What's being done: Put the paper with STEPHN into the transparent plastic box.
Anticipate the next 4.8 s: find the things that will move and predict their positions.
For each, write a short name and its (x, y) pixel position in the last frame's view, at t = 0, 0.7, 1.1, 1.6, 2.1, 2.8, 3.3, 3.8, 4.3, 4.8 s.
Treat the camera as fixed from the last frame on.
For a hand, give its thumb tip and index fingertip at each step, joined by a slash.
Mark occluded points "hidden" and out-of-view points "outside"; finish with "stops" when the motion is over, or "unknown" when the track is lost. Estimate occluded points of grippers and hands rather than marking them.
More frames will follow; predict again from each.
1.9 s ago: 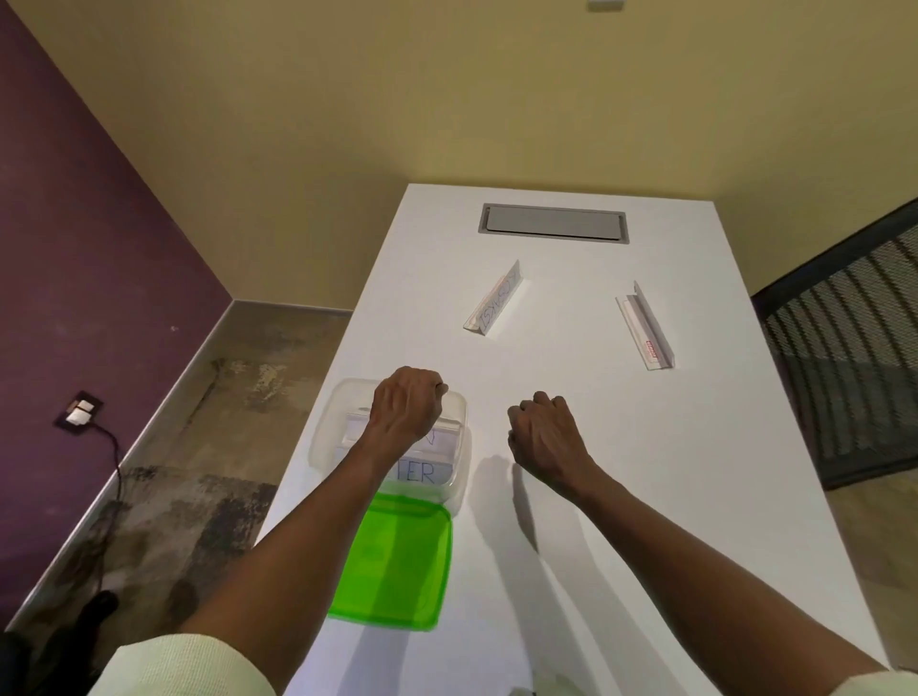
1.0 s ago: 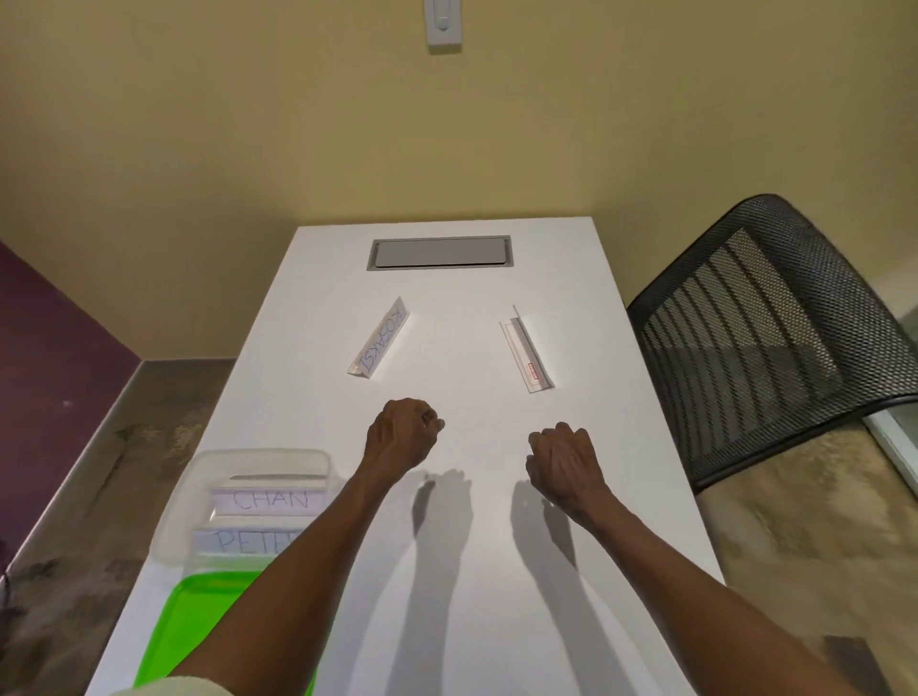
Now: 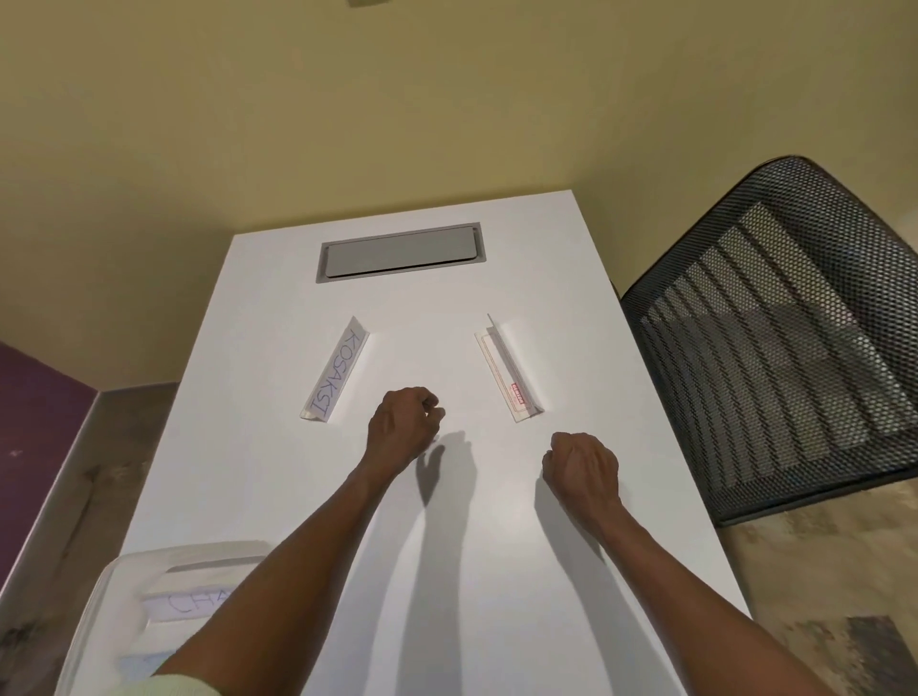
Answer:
STEPHN paper name card: (509, 370) (509, 370) (509, 370) (512, 370) (496, 368) (482, 392) (489, 406) stops
left hand: (436, 406)/(434, 403) (483, 337)/(477, 347) (507, 354)/(500, 359) (513, 352)/(506, 361) (487, 362)/(479, 363) (476, 409)/(482, 412) (487, 424)/(495, 422) (468, 431)/(471, 429) (443, 442)/(450, 441) (431, 441)/(427, 391)
right hand: (569, 472)/(566, 469) (557, 422)/(559, 438) (553, 409)/(556, 426) (549, 398)/(547, 423) (520, 410)/(516, 417) (552, 410)/(545, 414) (564, 410)/(562, 412) (564, 407)/(560, 409) (556, 409)/(556, 416) (552, 414)/(546, 379)

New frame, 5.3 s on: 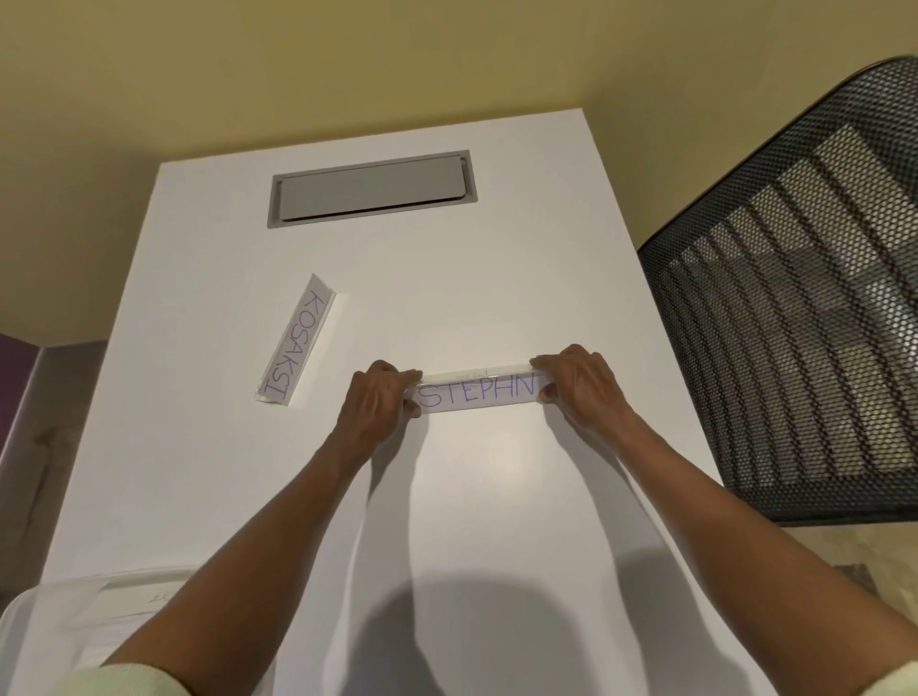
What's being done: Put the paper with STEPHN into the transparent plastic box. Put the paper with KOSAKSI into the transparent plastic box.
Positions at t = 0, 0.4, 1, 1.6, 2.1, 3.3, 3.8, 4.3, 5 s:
STEPHN paper name card: (479, 389) (480, 390) (461, 402) (373, 506) (195, 630) (116, 644) (133, 637) (147, 628) (149, 621)
left hand: (415, 407)/(416, 375) (410, 398)/(419, 376) (378, 410)/(384, 377) (254, 549)/(262, 487) (55, 692)/(64, 620) outside/(18, 645) (22, 635)/(59, 624) (53, 631)/(68, 627) (21, 635)/(42, 634)
right hand: (555, 394)/(545, 365) (555, 383)/(550, 370) (558, 404)/(541, 378) (492, 523)/(473, 486) (291, 665)/(281, 637) (199, 656)/(168, 687) (211, 639)/(185, 674) (172, 622)/(184, 634) (178, 648)/(169, 675)

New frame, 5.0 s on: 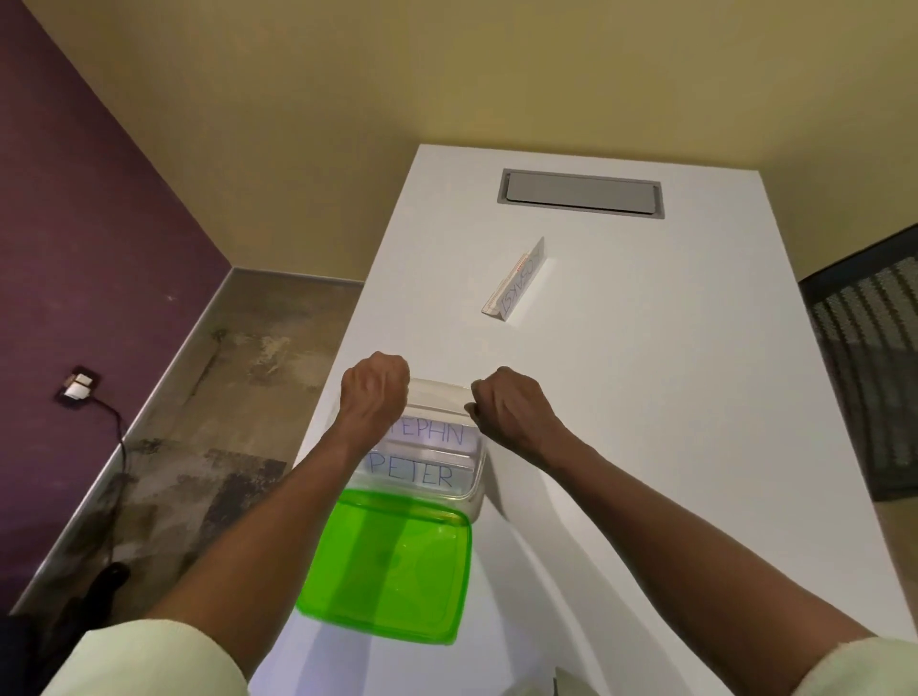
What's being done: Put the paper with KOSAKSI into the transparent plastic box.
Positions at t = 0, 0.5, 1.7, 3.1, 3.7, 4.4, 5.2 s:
KOSAKSI paper name card: (515, 281) (515, 281) (515, 281) (518, 284) (555, 285) (575, 324) (582, 315)
left hand: (390, 380)/(395, 387) (494, 366)/(489, 377) (511, 319)/(519, 316) (497, 310)/(501, 319) (531, 314)/(539, 317) (567, 361)/(571, 360) (565, 288)/(568, 300)
right hand: (487, 415)/(501, 416) (587, 414)/(606, 425) (608, 326)/(611, 326) (567, 268)/(550, 243) (598, 251)/(596, 254) (596, 280)/(591, 279) (592, 315)/(604, 328)

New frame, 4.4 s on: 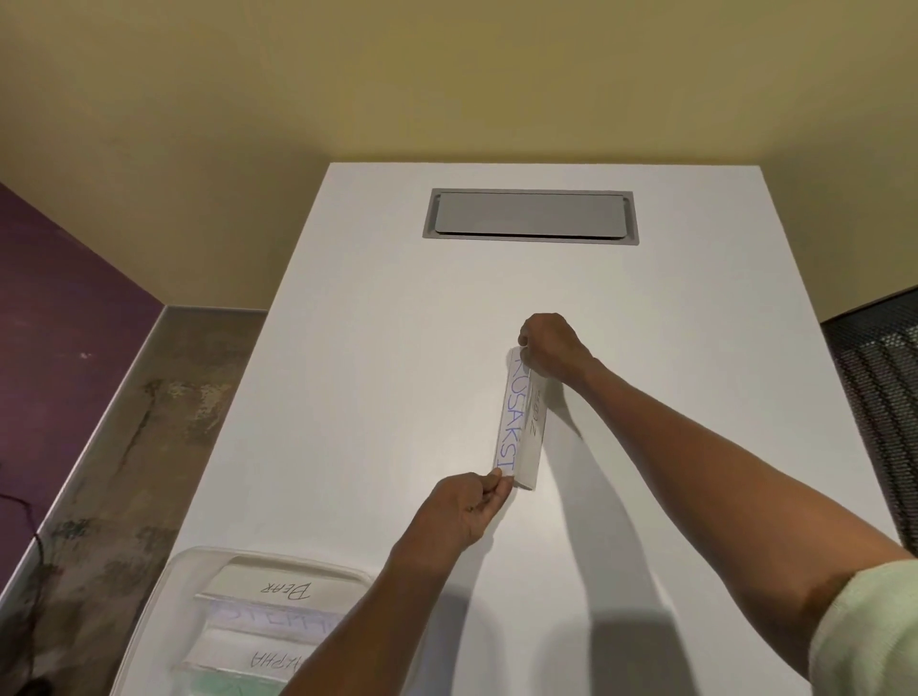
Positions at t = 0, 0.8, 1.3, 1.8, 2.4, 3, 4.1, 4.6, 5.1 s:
KOSAKSI paper name card: (519, 416) (521, 418) (523, 414) (524, 417) (530, 436) (559, 469) stops
left hand: (505, 481)/(510, 481) (490, 386)/(496, 403) (511, 344)/(526, 326) (509, 350)/(530, 337) (486, 359)/(485, 352) (475, 442)/(477, 451) (461, 491)/(479, 441) (478, 449)/(485, 444) (463, 465)/(480, 448)
right hand: (543, 355)/(535, 356) (531, 424)/(548, 446) (506, 484)/(512, 495) (508, 497)/(502, 497) (573, 478)/(572, 511) (633, 450)/(649, 477) (631, 487)/(624, 439) (630, 480)/(616, 447) (636, 481)/(624, 448)

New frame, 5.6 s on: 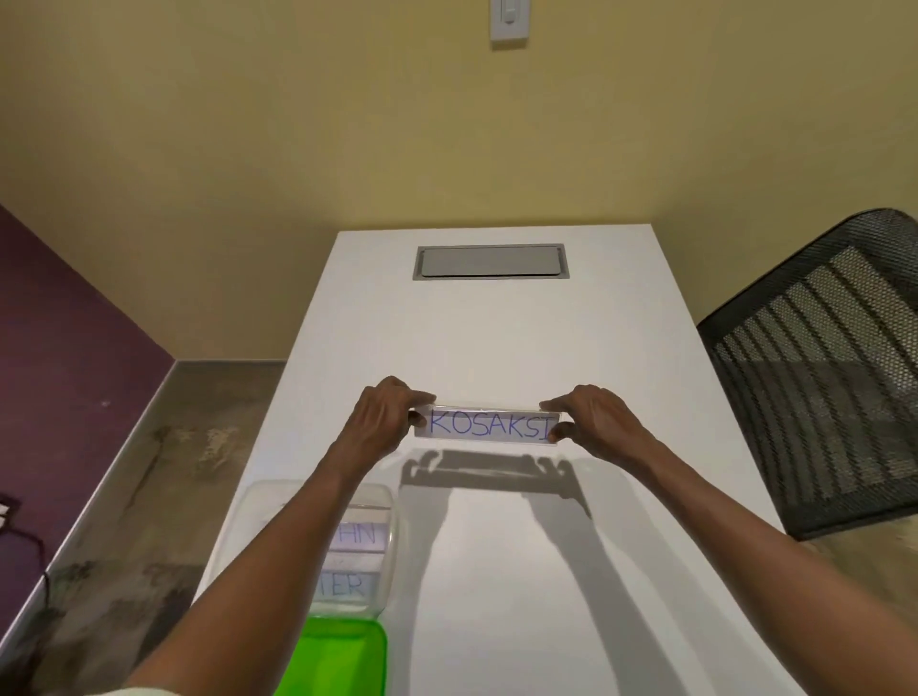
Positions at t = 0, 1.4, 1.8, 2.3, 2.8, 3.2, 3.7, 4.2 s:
KOSAKSI paper name card: (488, 423) (308, 551) (316, 562) (315, 575) (311, 583) (312, 583) (522, 561) (522, 561)
left hand: (411, 410)/(428, 390) (217, 549)/(236, 526) (239, 552)/(256, 533) (242, 570)/(255, 556) (254, 605)/(236, 590) (227, 570)/(238, 576) (210, 518)/(210, 507) (216, 528)/(220, 530)
right hand: (555, 430)/(549, 410) (353, 573)/(358, 541) (382, 591)/(380, 573) (371, 569)/(369, 580) (373, 583)/(370, 592) (372, 594)/(373, 591) (383, 529)/(396, 510) (387, 540)/(395, 567)

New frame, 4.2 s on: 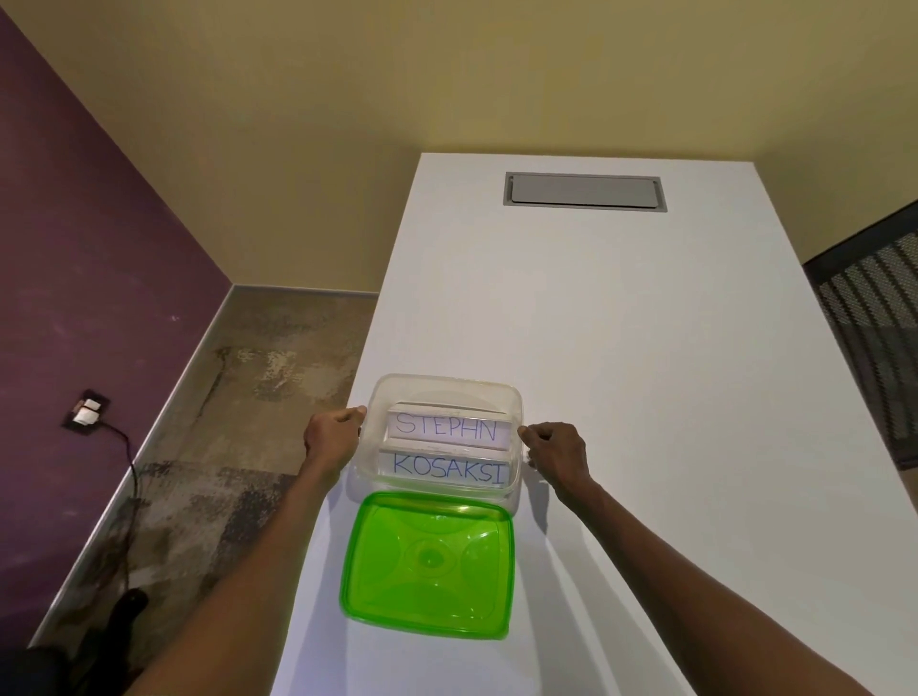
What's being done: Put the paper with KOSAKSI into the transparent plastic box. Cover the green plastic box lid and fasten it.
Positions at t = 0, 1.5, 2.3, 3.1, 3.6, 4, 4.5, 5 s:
transparent plastic box: (442, 438) (642, 429) (644, 432) stops
green plastic lid: (429, 563) (429, 563) (429, 563) (429, 563) (429, 563) (432, 562) (455, 492) (566, 411)
left hand: (361, 408)/(359, 412) (561, 421)/(565, 404) (565, 423)/(571, 403) (422, 477)/(417, 464) (369, 519)/(355, 504) (366, 525)/(354, 511) (381, 450)/(366, 436) (471, 382)/(459, 356)
right hand: (523, 430)/(529, 454) (741, 421)/(746, 448) (739, 422)/(757, 447) (582, 448)/(583, 465) (525, 526)/(529, 532) (521, 553)/(523, 551) (545, 492)/(551, 496) (660, 417)/(664, 410)

